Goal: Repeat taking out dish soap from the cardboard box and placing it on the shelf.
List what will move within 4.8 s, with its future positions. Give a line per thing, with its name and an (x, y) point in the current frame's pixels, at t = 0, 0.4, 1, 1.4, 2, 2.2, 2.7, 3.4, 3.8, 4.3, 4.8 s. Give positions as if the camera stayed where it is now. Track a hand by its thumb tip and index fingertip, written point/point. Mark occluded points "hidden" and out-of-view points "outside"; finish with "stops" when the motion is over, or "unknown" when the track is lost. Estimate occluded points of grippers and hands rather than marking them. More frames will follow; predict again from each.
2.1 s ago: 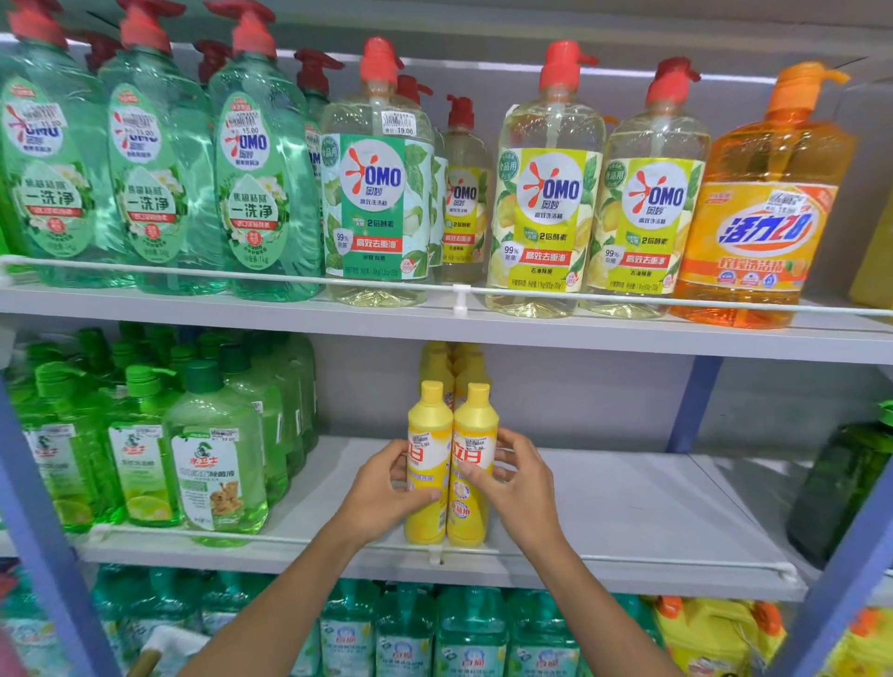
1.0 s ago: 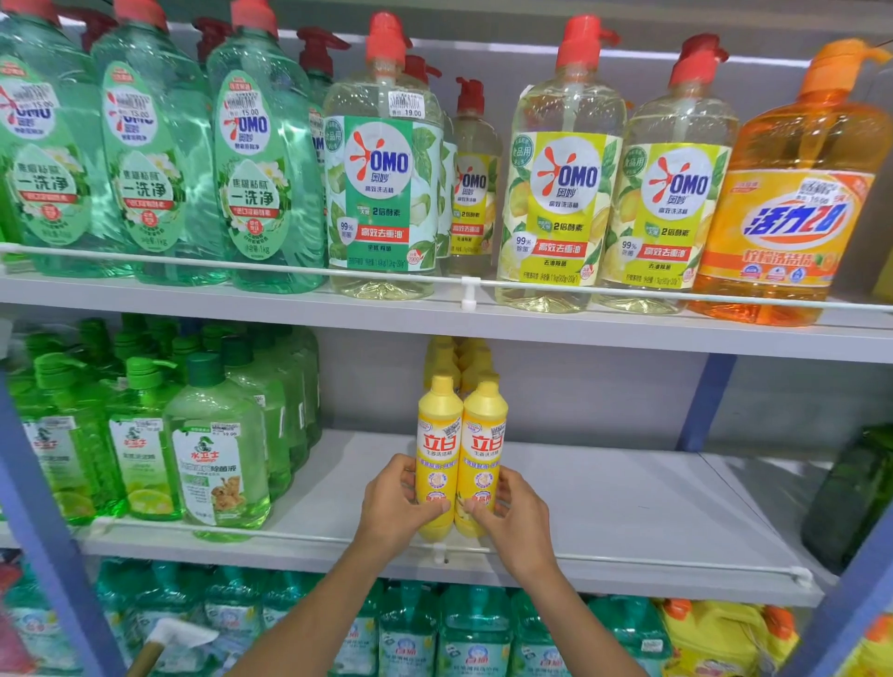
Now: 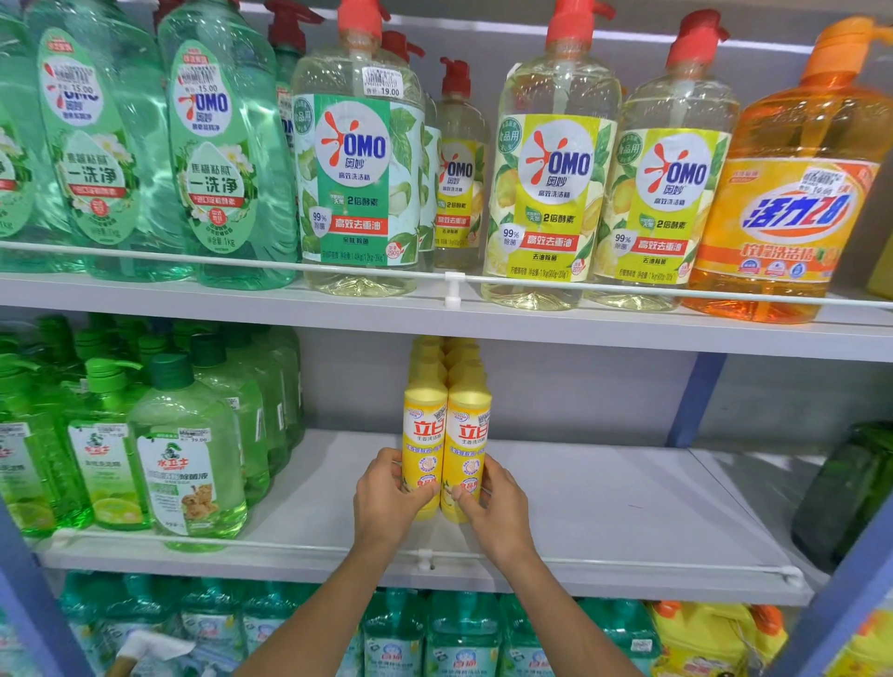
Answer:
left hand: (442, 483)/(411, 461) (438, 484)/(411, 461) (437, 483)/(410, 461) (428, 517)/(398, 485) outside outside outside outside outside outside outside
right hand: (452, 487)/(461, 458) (449, 484)/(465, 456) (449, 484)/(467, 460) (460, 508)/(483, 475) outside outside outside outside outside outside outside

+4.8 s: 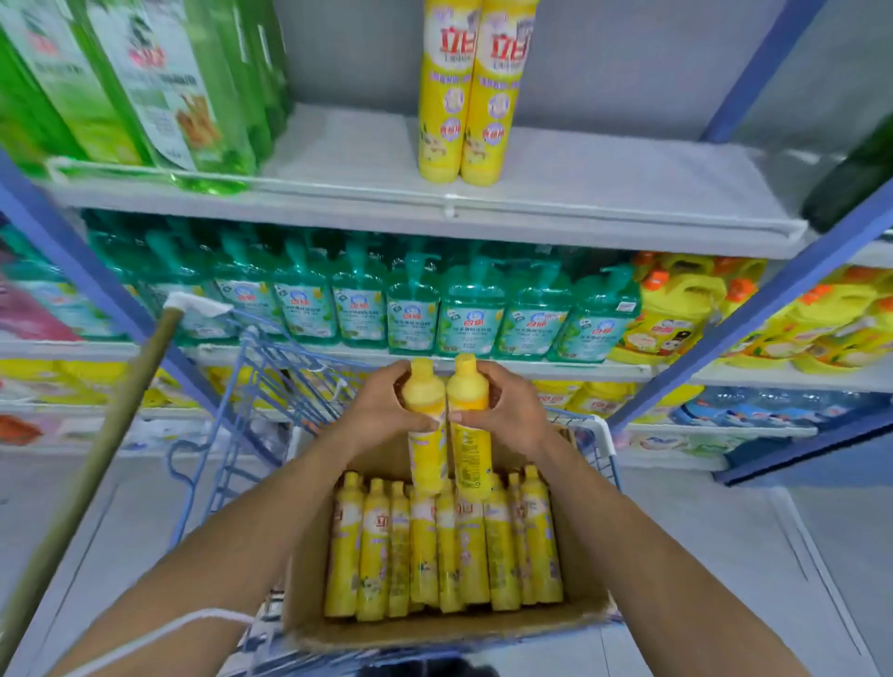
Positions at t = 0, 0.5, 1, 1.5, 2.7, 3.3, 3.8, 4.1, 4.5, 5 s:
yellow dish soap bottle: (426, 427) (454, 135) outside (485, 38) (457, 78) stops
yellow dish soap bottle: (470, 426) (535, 152) outside (566, 16) (523, 57) (518, 65) (516, 68) (518, 71) stops
left hand: (437, 422)/(422, 375) (459, 143)/(444, 60) outside (491, 35)/outside (464, 172)/(439, 142) (455, 170)/(435, 135) (460, 157)/(436, 125) stops
right hand: (448, 411)/(470, 365) (496, 155)/(518, 91) outside (507, 26)/outside (481, 166)/(505, 128) (480, 167)/(508, 137) (485, 159)/(511, 125) (478, 159)/(516, 123) stops

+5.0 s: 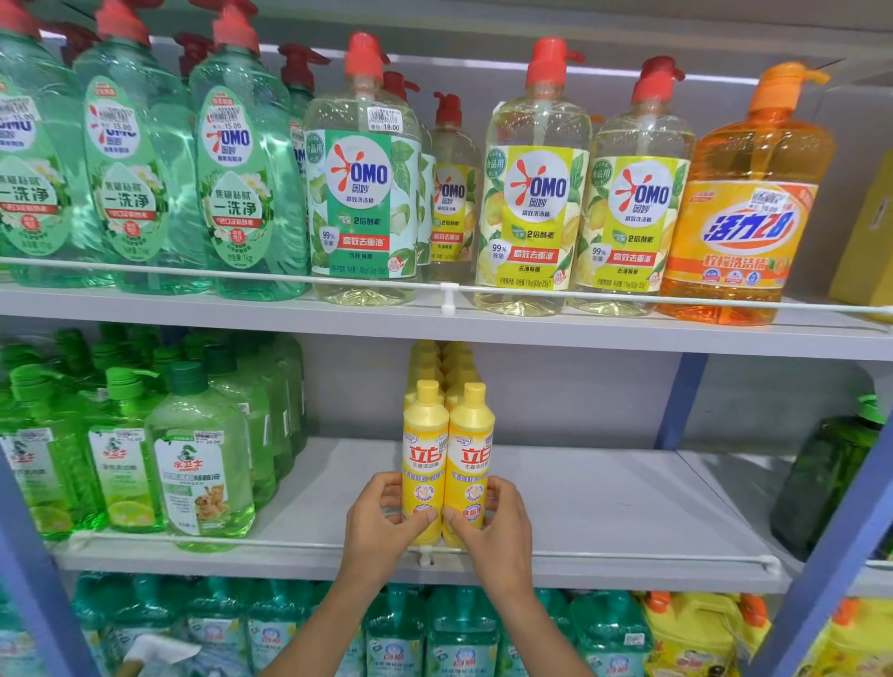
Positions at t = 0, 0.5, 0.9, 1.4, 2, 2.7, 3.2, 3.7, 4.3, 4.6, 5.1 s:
left hand: (436, 513)/(410, 481) (435, 512)/(413, 479) (432, 510)/(411, 480) (433, 510)/(410, 480) outside/(384, 585) outside outside outside outside outside outside
right hand: (445, 509)/(478, 479) (449, 509)/(478, 481) (449, 510)/(475, 481) (448, 513)/(470, 485) (476, 650)/(495, 576) outside outside outside outside outside outside

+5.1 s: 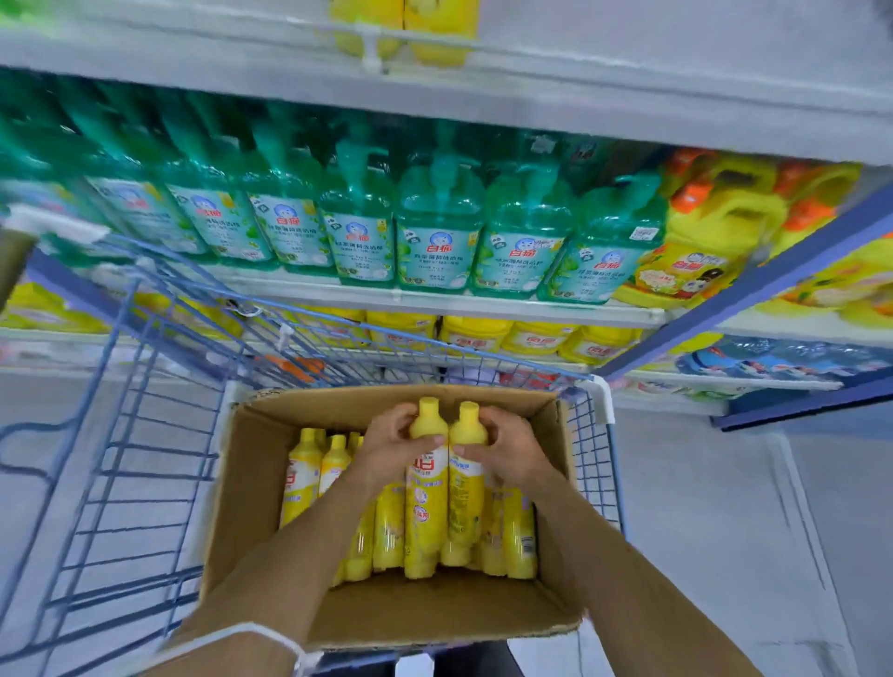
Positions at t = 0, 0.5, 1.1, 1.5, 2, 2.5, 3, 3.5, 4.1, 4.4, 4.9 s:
yellow dish soap bottle: (426, 482) (536, 198) outside outside outside outside outside outside outside outside outside
yellow dish soap bottle: (465, 483) (621, 223) outside outside outside outside outside outside outside outside outside
left hand: (442, 443)/(430, 420) (571, 131)/(565, 36) outside outside outside outside outside outside outside outside outside
right hand: (451, 450)/(461, 425) (604, 182)/(636, 94) outside outside outside outside outside outside outside outside outside

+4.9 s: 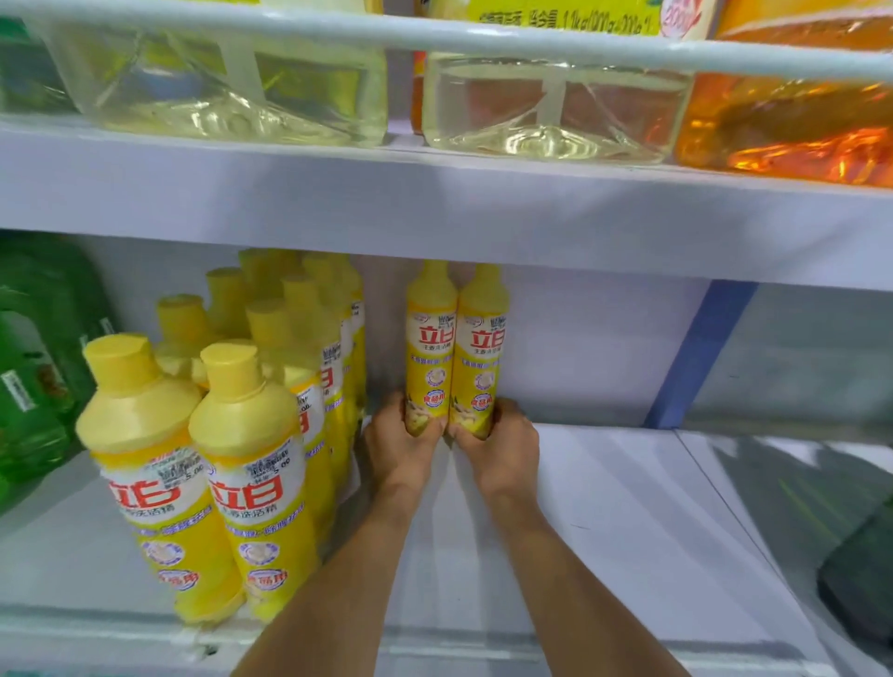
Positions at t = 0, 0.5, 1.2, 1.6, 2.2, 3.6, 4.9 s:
yellow dish soap bottle: (430, 352) (431, 347) (430, 347) (431, 346) (430, 329) stops
yellow dish soap bottle: (480, 356) (479, 351) (478, 350) (481, 349) (482, 333) stops
left hand: (446, 415)/(419, 396) (452, 415)/(417, 390) (446, 418)/(419, 394) (448, 417)/(420, 395) (471, 563)/(439, 486) outside outside
right hand: (446, 422)/(479, 408) (451, 417)/(480, 400) (450, 414)/(482, 400) (452, 414)/(483, 403) (489, 539)/(522, 456) outside outside

